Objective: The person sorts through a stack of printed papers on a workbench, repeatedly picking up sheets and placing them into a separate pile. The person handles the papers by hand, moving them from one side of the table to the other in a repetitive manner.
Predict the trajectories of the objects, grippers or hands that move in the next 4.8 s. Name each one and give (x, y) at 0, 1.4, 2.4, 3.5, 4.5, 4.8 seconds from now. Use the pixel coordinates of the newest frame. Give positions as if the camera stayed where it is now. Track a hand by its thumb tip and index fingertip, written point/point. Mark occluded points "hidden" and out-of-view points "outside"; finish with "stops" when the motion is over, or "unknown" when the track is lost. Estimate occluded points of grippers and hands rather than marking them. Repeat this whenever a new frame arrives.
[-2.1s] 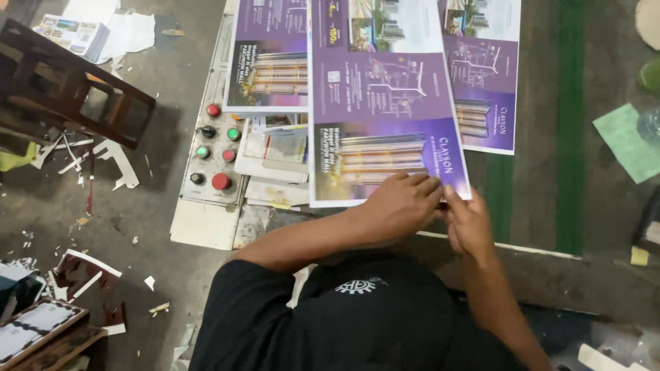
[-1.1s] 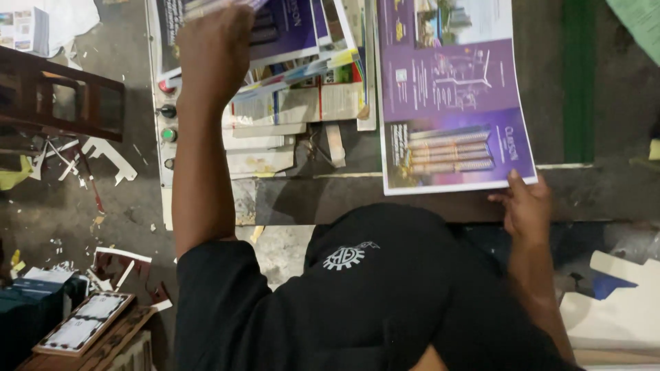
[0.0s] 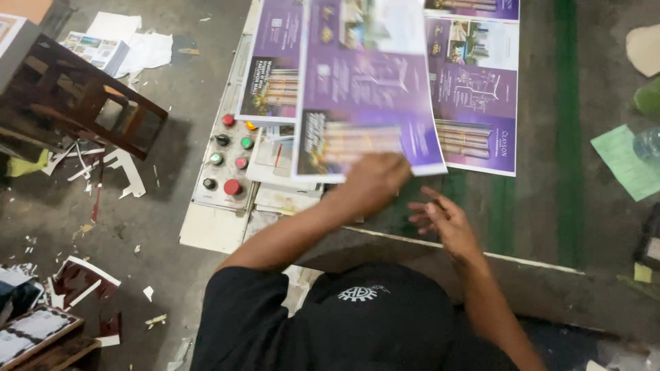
purple brochure sheet: (366, 77) (475, 151) (507, 101) hidden hidden hidden
purple brochure sheet: (273, 52) (350, 96) (443, 125) (496, 153) (522, 96) (522, 96)
purple brochure sheet: hidden hidden (305, 64) (360, 100) (433, 135) (480, 171)
purple brochure sheet: hidden hidden hidden hidden (305, 62) (318, 66)
left hand: (399, 181)/(406, 169) (355, 140)/(355, 136) (374, 165)/(382, 165) (367, 141)/(367, 137) (369, 152)/(370, 148) (330, 131)/(327, 102)
right hand: (428, 205)/(422, 189) (503, 242)/(501, 237) (490, 233)/(486, 227) (512, 248)/(510, 243) (488, 233)/(485, 225) (524, 268)/(526, 258)

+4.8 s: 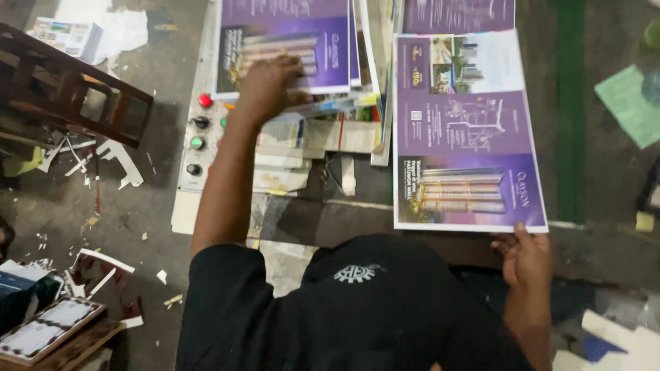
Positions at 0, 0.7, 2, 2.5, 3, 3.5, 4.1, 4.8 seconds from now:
purple brochure sheet: (466, 129) (470, 128) (504, 34) (504, 34) hidden hidden hidden hidden
purple brochure sheet: (284, 31) (300, 64) (404, 85) (482, 138) (467, 119) (466, 85) (466, 85) hidden
purple brochure sheet: hidden hidden (275, 42) (296, 43) (331, 69) (345, 70) (431, 97) (481, 130)
left hand: (307, 101)/(300, 71) (318, 98)/(314, 101) (373, 153)/(380, 132) (310, 94)/(308, 90) (333, 118)/(332, 112) (351, 131)/(351, 120) (360, 126)/(358, 124) (314, 93)/(312, 72)
right hand: (519, 224)/(521, 213) (505, 226)/(501, 221) (469, 176)/(467, 166) (524, 230)/(524, 222) (487, 213)/(484, 207) (479, 192)/(481, 183) (481, 192)/(478, 183) (504, 234)/(500, 227)

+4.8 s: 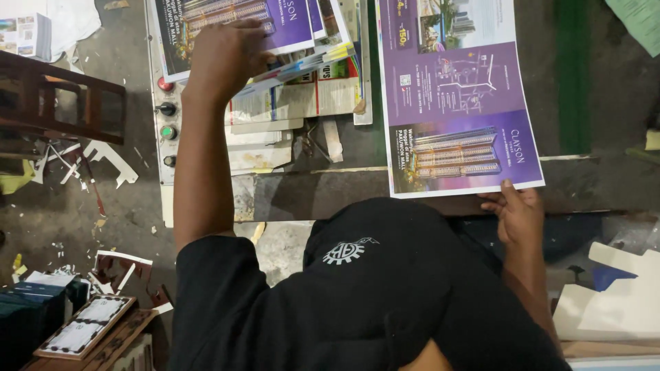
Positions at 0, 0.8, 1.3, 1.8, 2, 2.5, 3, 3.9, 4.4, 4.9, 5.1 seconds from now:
purple brochure sheet: (456, 82) (451, 23) (451, 23) hidden hidden hidden hidden hidden hidden hidden hidden
purple brochure sheet: (235, 23) (266, 39) (354, 40) (464, 72) (463, 79) (451, 63) (443, 16) (443, 16) (443, 16) hidden hidden
purple brochure sheet: hidden (173, 32) (173, 32) (232, 11) (245, 3) (241, 24) outside (413, 41) (449, 97) (448, 37) (440, 19)
purple brochure sheet: hidden hidden hidden hidden hidden hidden (232, 4) (232, 4) (202, 1) (233, 29) (217, 22)
left hand: (273, 59)/(266, 35) (311, 72)/(310, 77) (371, 121)/(370, 110) (282, 59)/(268, 28) (269, 40)/(261, 27) (282, 50)/(275, 55) (215, 4)/(216, 0) (303, 72)/(289, 43) (274, 54)/(268, 55) (284, 64)/(279, 58) (269, 53)/(267, 48)
right hand: (505, 180)/(501, 174) (476, 150)/(475, 138) (451, 130)/(443, 123) (522, 172)/(519, 165) (515, 181)/(511, 175) (493, 165)/(490, 159) (485, 152)/(483, 139) (499, 148)/(497, 136) (512, 185)/(511, 176) (500, 125)/(498, 120) (505, 125)/(499, 122)

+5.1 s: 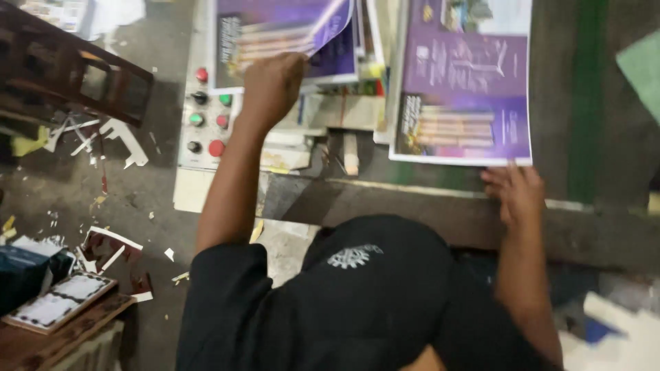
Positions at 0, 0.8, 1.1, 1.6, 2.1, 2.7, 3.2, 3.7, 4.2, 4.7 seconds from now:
purple brochure sheet: (464, 62) outside outside hidden hidden hidden hidden hidden hidden hidden
purple brochure sheet: (280, 29) (338, 77) (421, 94) (456, 125) (457, 94) (458, 41) outside outside outside hidden
purple brochure sheet: hidden (222, 0) (222, 0) (222, 0) (222, 0) (222, 0) outside outside (406, 9) (491, 38)
left hand: (308, 68)/(307, 64) (377, 134)/(379, 112) (334, 97)/(318, 62) (249, 49)/(225, 8) (459, 60)/(470, 16) (84, 87)/(85, 89) (309, 108)/(297, 79) (294, 99)/(292, 95) (412, 133)/(419, 108) (336, 53)/(318, 24)
right hand: (513, 167)/(507, 163) (475, 150)/(471, 142) (514, 180)/(514, 166) (511, 220)/(510, 218) unknown

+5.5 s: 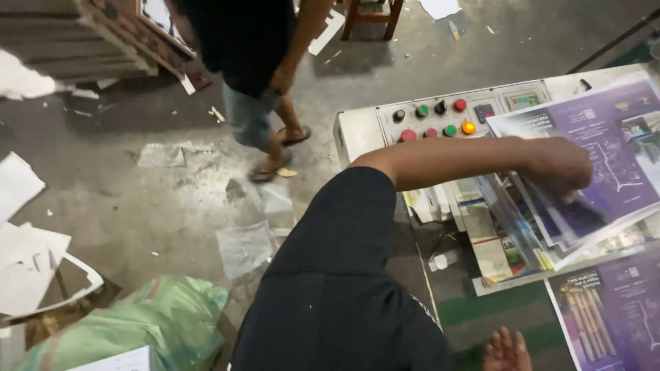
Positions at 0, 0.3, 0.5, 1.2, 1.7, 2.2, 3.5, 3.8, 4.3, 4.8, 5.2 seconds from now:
purple brochure sheet: (598, 155) (562, 188) (542, 267) outside outside outside hidden hidden hidden hidden hidden
purple brochure sheet: hidden hidden (553, 175) (536, 179) (580, 200) outside outside outside outside outside hidden
purple brochure sheet: hidden hidden hidden hidden hidden (634, 158) (610, 203) outside (643, 283) outside outside
left hand: (568, 202)/(567, 193) (588, 244)/(598, 243) (504, 345)/(518, 341) (539, 220)/(554, 215) (557, 230)/(562, 229) (524, 358)/(541, 351) (539, 233)/(548, 222) (565, 193)/(568, 194) (523, 365)/(546, 355) (529, 231)/(565, 199) (548, 215)/(551, 211)
right hand: (524, 353)/(520, 339) (542, 313)/(538, 302) (534, 303)/(531, 292) outside outside (517, 363)/(520, 349) outside outside (520, 356)/(514, 346) outside outside

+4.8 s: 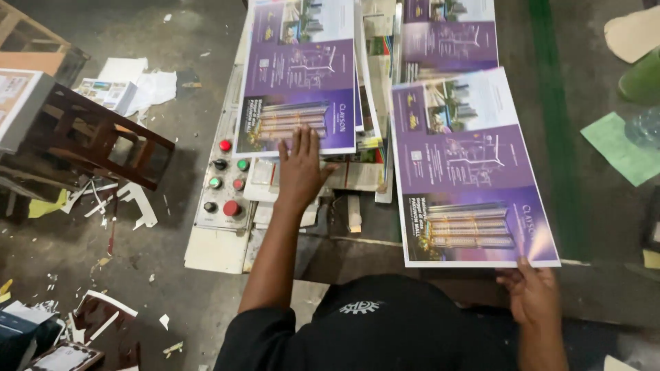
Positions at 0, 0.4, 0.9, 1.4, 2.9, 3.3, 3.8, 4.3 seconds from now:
purple brochure sheet: (466, 163) (466, 170) (462, 125) (460, 97) hidden hidden hidden hidden
purple brochure sheet: (301, 70) (336, 104) (339, 92) (321, 79) (478, 125) (463, 101) (463, 101) hidden
purple brochure sheet: hidden hidden hidden (348, 106) (322, 106) (304, 81) (377, 121) (466, 158)
left hand: (333, 160)/(313, 128) (323, 143)/(319, 140) (319, 149)/(321, 141) (309, 122)/(311, 114) (332, 160)/(329, 143) (302, 133)/(301, 129) (414, 219)/(414, 198) (333, 168)/(326, 142)
right hand: (522, 257)/(521, 245) (506, 262)/(505, 254) (492, 203)/(488, 200) (449, 153)/(466, 134) (492, 215)/(489, 209) (484, 225)/(482, 217) (432, 210)/(424, 202) (526, 259)/(525, 249)

